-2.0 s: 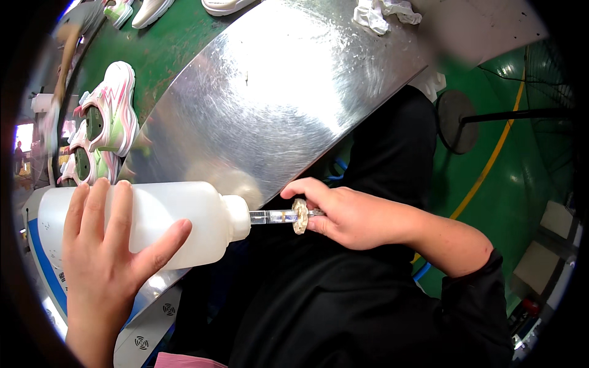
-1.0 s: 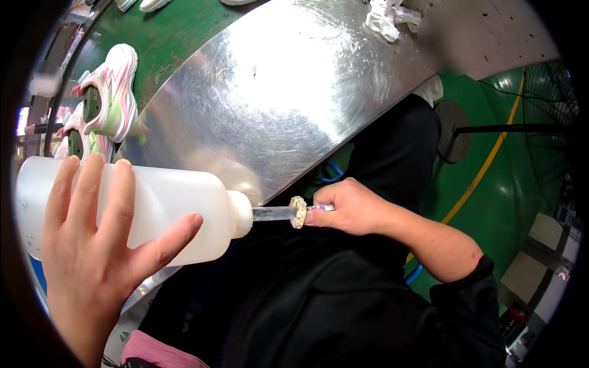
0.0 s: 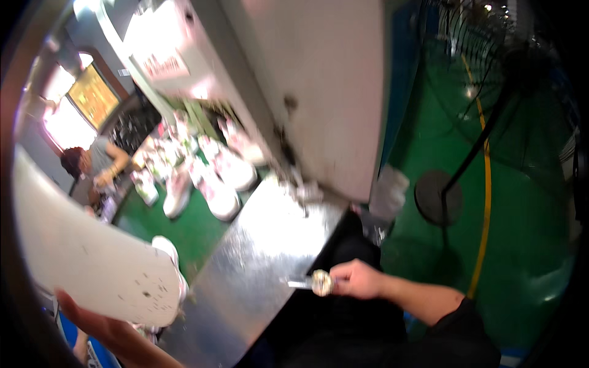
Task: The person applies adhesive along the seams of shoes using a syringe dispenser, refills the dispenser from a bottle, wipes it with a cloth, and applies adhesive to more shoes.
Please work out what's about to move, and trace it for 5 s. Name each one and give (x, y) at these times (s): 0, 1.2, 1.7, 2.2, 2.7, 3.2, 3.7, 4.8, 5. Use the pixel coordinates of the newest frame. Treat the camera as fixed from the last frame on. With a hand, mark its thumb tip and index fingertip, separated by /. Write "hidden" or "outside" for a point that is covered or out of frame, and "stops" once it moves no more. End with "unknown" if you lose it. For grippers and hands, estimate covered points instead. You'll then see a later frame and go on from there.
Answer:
clear adhesive syringe: (313, 283) (344, 271) (244, 309) (226, 332) (249, 349) (256, 340) (255, 355) (240, 264) (208, 291)
crumpled white cloth: (300, 195) (300, 195) (300, 195) (299, 194) (258, 280) (241, 309) (257, 337) (279, 250) (283, 211)
right hand: (326, 288)/(332, 288) (354, 276)/(352, 281) (284, 308)/(278, 303) (306, 198)/(297, 198) (252, 265)/(249, 261) (257, 316)/(237, 310) (265, 340)/(251, 334) (278, 219)/(272, 209) (278, 194)/(278, 185)

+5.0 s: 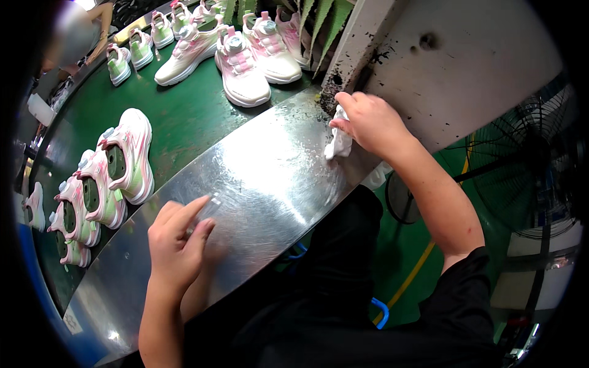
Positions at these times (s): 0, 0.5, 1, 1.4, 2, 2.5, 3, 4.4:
clear adhesive syringe: (199, 214) (184, 259) (196, 270) (208, 281) (224, 280) (221, 267) (176, 278) (259, 207)
small syringe needle tip: hidden (229, 187) (240, 194) (215, 270) hidden hidden (113, 236) (236, 124)
pink, white and green sneaker: (130, 156) (130, 156) (130, 156) (130, 156) (130, 156) (130, 156) (130, 156) (131, 177)
left hand: (211, 224)/(207, 201) (195, 267)/(184, 247) unknown
right hand: (336, 115)/(341, 106) (243, 188)/(243, 183) (250, 189)/(254, 182) (242, 259)/(242, 253) (261, 271)/(259, 262) (259, 264)/(242, 247) (221, 333)/(170, 296) (247, 248)/(232, 256)

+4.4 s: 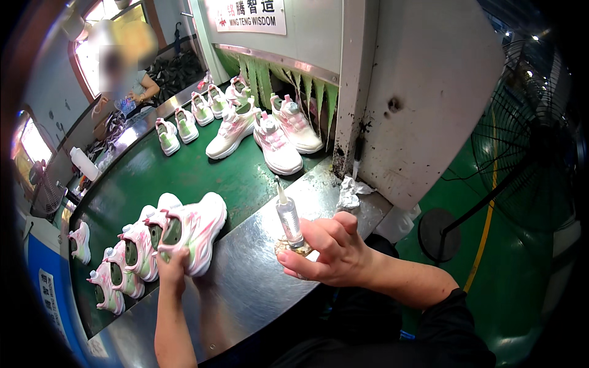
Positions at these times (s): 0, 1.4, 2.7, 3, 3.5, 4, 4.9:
clear adhesive syringe: (294, 235) (336, 257) (231, 329) (232, 325) (254, 310) (271, 319) (300, 323)
small syringe needle tip: (280, 190) (320, 231) (197, 313) (196, 306) (215, 293) (231, 305) (259, 312)
pink, white and green sneaker: (193, 232) (222, 287) (191, 321) (189, 315) (181, 300) (195, 303) (213, 306)
left hand: (186, 254)/(171, 235) (176, 258)/(184, 244) (202, 332)/(178, 293) (195, 326)/(176, 286) (165, 303)/(176, 269) (153, 290)/(166, 267) (155, 282)/(162, 269)
right hand: (288, 264)/(279, 257) (349, 302)/(327, 254) (302, 352)/(212, 317) (299, 352)/(217, 315) (325, 326)/(251, 300) (337, 330)/(273, 309) (364, 330)/(301, 319)

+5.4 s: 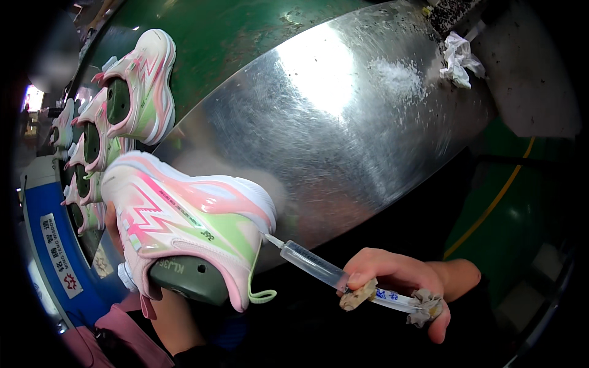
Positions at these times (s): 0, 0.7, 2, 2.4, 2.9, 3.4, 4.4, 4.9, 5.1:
clear adhesive syringe: (348, 285) (306, 295) outside outside (397, 360) (383, 347) (420, 157) (399, 146) (401, 143)
small syringe needle tip: (272, 239) (247, 241) (364, 325) (390, 309) (393, 288) (388, 280) (437, 53) (404, 52) (404, 53)
pink, white and green sneaker: (189, 228) (195, 250) (253, 256) (257, 248) (256, 226) (250, 215) (218, 282) outside outside
left hand: (121, 231)/(125, 205) (162, 304)/(177, 285) (311, 300)/(320, 249) (319, 294)/(324, 222) (316, 283)/(328, 208) (293, 287)/(337, 242) (238, 349)/(242, 288) (270, 26)/(279, 30) (170, 148)/(156, 141)
right hand: (442, 344)/(345, 278) outside/(300, 288) unknown

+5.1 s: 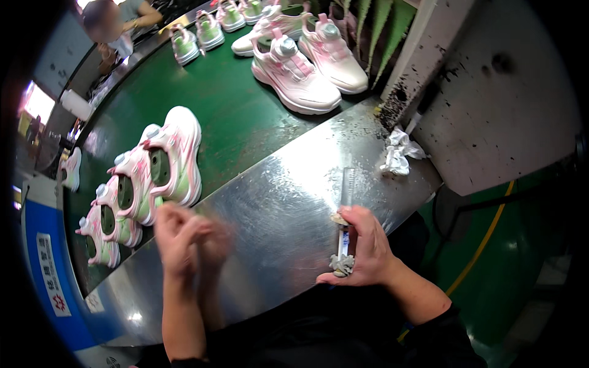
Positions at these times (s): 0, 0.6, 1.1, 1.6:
clear adhesive syringe: (345, 217) (343, 220) (364, 245) (326, 292)
small syringe needle tip: (345, 164) (345, 166) (310, 196) (256, 242)
pink, white and green sneaker: (175, 158) (175, 198) (214, 246) (191, 286)
left hand: (198, 215)/(186, 208) (160, 235)/(146, 211) (165, 227)/(165, 214) (152, 280)/(157, 221)
right hand: (321, 279)/(346, 213) (320, 276)/(342, 214) (361, 298)/(373, 208) (437, 364)/(333, 261)

